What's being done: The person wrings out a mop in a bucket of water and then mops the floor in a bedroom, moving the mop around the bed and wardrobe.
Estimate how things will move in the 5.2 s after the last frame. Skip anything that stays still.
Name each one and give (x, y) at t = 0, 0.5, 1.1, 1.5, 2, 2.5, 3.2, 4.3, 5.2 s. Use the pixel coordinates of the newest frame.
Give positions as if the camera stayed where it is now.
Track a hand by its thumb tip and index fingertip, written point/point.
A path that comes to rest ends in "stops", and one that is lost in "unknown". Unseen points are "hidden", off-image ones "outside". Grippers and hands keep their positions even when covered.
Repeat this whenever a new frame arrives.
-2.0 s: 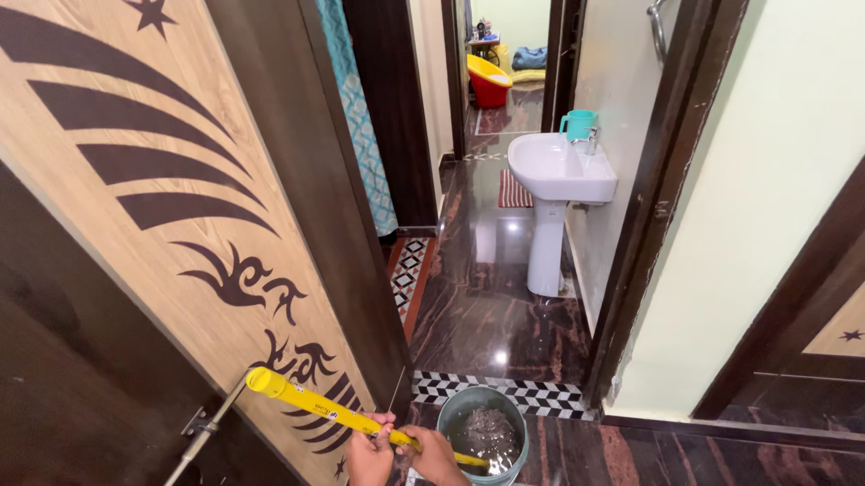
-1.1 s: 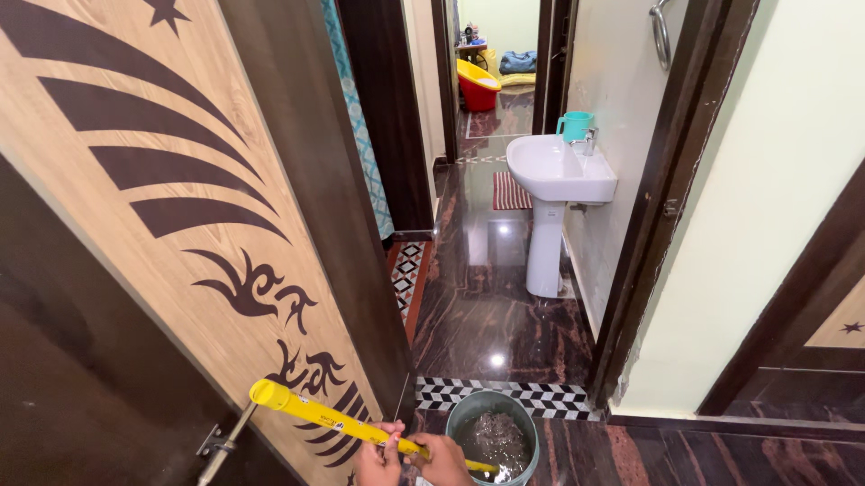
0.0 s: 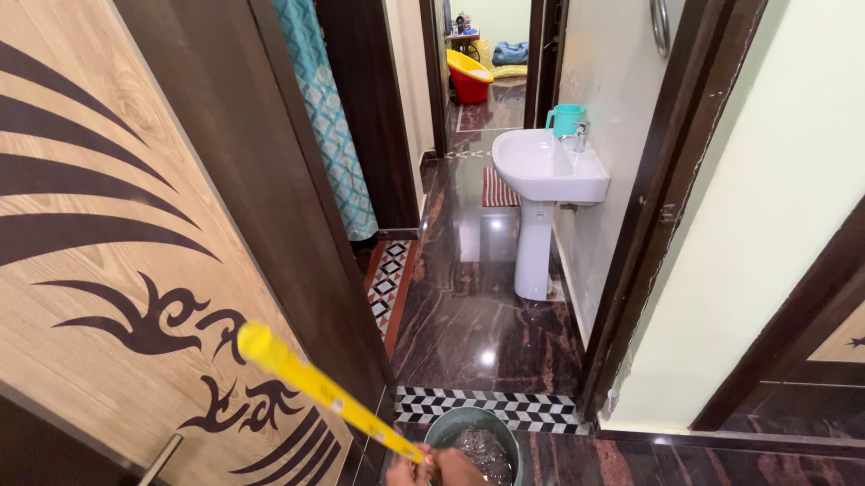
string mop with yellow handle: (392, 441) (418, 403) (432, 393) (442, 414) (435, 438) (432, 441) (434, 415) (400, 415) (455, 474)
left hand: (427, 435)/(422, 421) (435, 430)/(435, 413) (442, 404)/(439, 391) (458, 439)/(454, 422) (455, 458)/(452, 445) (453, 458)/(448, 442) (456, 446)/(441, 422) (440, 432)/(437, 427) (449, 462)/(449, 457)
right hand: (425, 463)/(423, 459) (437, 441)/(439, 440) (443, 419)/(446, 425) (453, 442)/(455, 453) (450, 461)/(445, 445) (446, 459)/(442, 440) (440, 448)/(440, 438) (453, 459)/(449, 445) (458, 467)/(451, 453)

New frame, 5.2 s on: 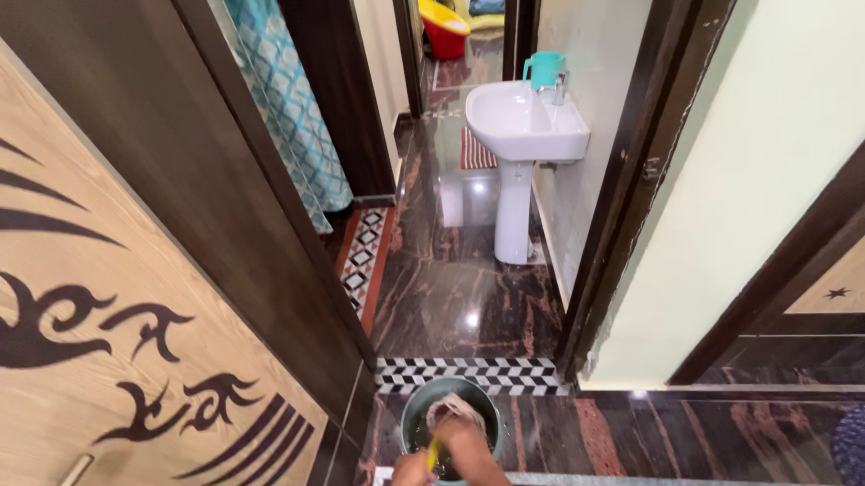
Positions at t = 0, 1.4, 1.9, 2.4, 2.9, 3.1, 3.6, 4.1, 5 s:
string mop with yellow handle: (435, 448) (445, 421) (443, 428) (471, 438) (468, 442) (451, 434) (451, 439) (455, 440) (451, 410)
left hand: (429, 437)/(430, 431) (440, 394)/(460, 393) (426, 394)/(458, 394) (474, 403)/(483, 405) (464, 407)/(435, 389) (436, 400)/(455, 402) (441, 400)/(471, 403) (464, 416)/(451, 394) (468, 382)/(447, 367)
right hand: (439, 441)/(431, 428) (494, 404)/(479, 423) (473, 392)/(442, 383) (453, 358)/(458, 343) (438, 355)/(461, 346) (475, 322)/(460, 330) (493, 345)/(471, 315) (445, 343)/(451, 326) (430, 327)/(436, 295)

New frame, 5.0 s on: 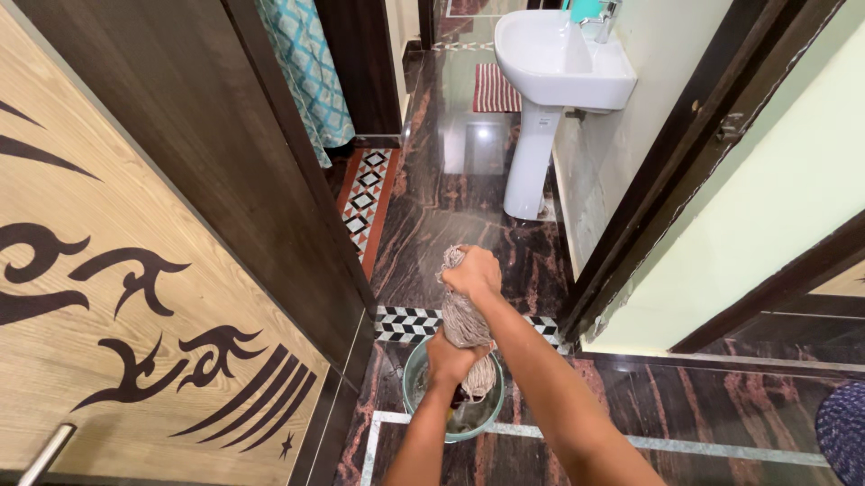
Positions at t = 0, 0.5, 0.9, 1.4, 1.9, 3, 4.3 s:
string mop with yellow handle: (470, 371) (470, 364) (463, 365) (459, 380) (457, 375) (456, 463) (596, 394)
left hand: (490, 344)/(465, 325) (492, 351)/(463, 329) (479, 336)/(432, 316) (475, 325)/(430, 327) (443, 396)/(444, 405) (446, 469)/(447, 462) outside
right hand: (451, 283)/(458, 248) (462, 277)/(471, 250) (488, 317)/(509, 295) (470, 372)/(451, 372) (475, 336)/(453, 354) (487, 460)/(464, 451) (592, 434)/(588, 429)

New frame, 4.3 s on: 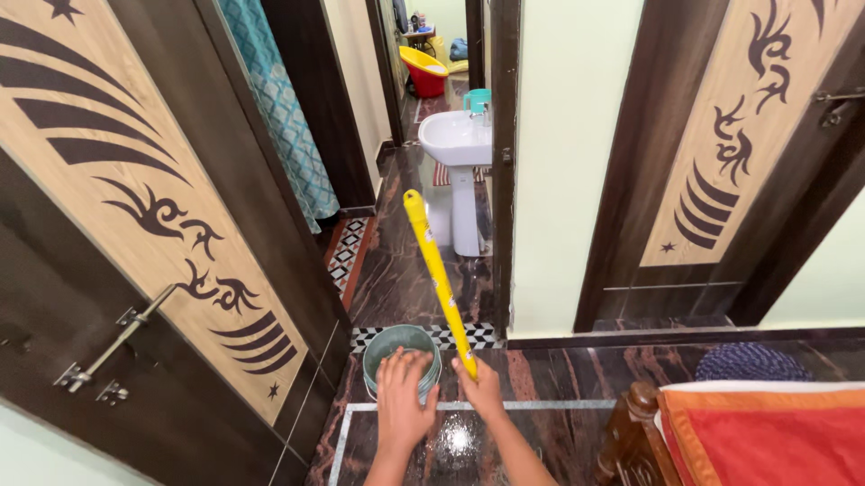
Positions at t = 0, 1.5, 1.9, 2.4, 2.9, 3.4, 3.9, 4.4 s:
string mop with yellow handle: (459, 337) outside outside outside outside outside outside outside
left hand: (432, 387)/(425, 358) (390, 463)/(395, 473) outside outside outside outside outside outside
right hand: (456, 363)/(460, 366) outside outside outside outside outside outside outside

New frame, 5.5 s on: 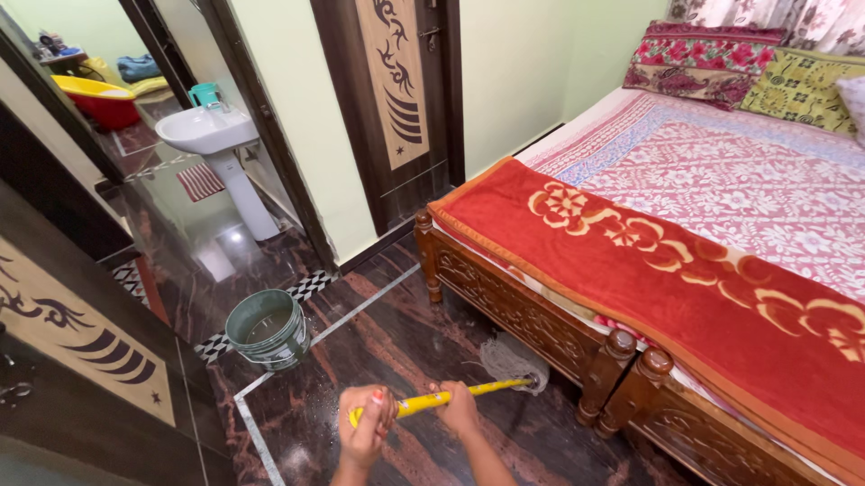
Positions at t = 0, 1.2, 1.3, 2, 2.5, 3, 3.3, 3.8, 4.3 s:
string mop with yellow handle: (453, 394) (497, 404) (494, 405) (458, 401) (452, 406) (439, 422) (503, 455) outside outside
left hand: (376, 395)/(377, 430) (435, 423)/(427, 449) (431, 423)/(421, 449) (378, 396)/(369, 424) (379, 399)/(372, 424) (327, 343)/(324, 373) (392, 397)/(391, 416) (502, 467)/(495, 478) outside
right hand: (429, 386)/(441, 398) (467, 390)/(485, 405) (466, 390)/(484, 404) (427, 387)/(446, 405) (425, 388)/(444, 408) (416, 407)/(419, 407) (463, 424)/(473, 437) (543, 452)/(560, 482) outside

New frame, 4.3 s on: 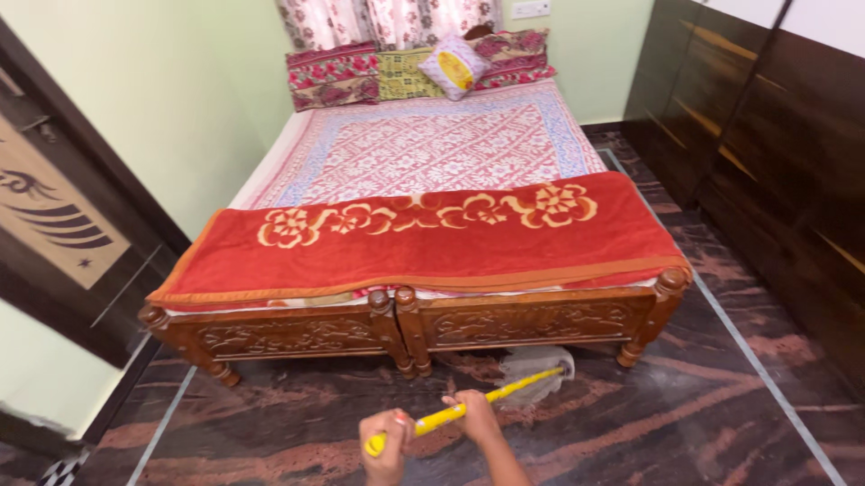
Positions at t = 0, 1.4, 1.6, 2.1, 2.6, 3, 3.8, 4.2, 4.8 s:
string mop with yellow handle: (476, 402) (517, 389) (507, 385) (526, 402) (613, 409) (666, 403) (687, 357) (704, 342) (744, 311)
left hand: (398, 415)/(401, 446) (452, 392)/(450, 422) (433, 372)/(428, 401) (446, 354)/(437, 383) (555, 411)/(551, 419) (626, 431)/(608, 436) (650, 363)/(642, 371) (671, 350)/(654, 357) (708, 307)/(698, 316)
right hand: (440, 397)/(459, 408) (474, 380)/(491, 399) (463, 365)/(475, 387) (486, 368)/(493, 389) (565, 385)/(575, 405) (610, 392)/(626, 408) (631, 350)/(649, 364) (646, 338)/(663, 353) (680, 309)/(698, 322)

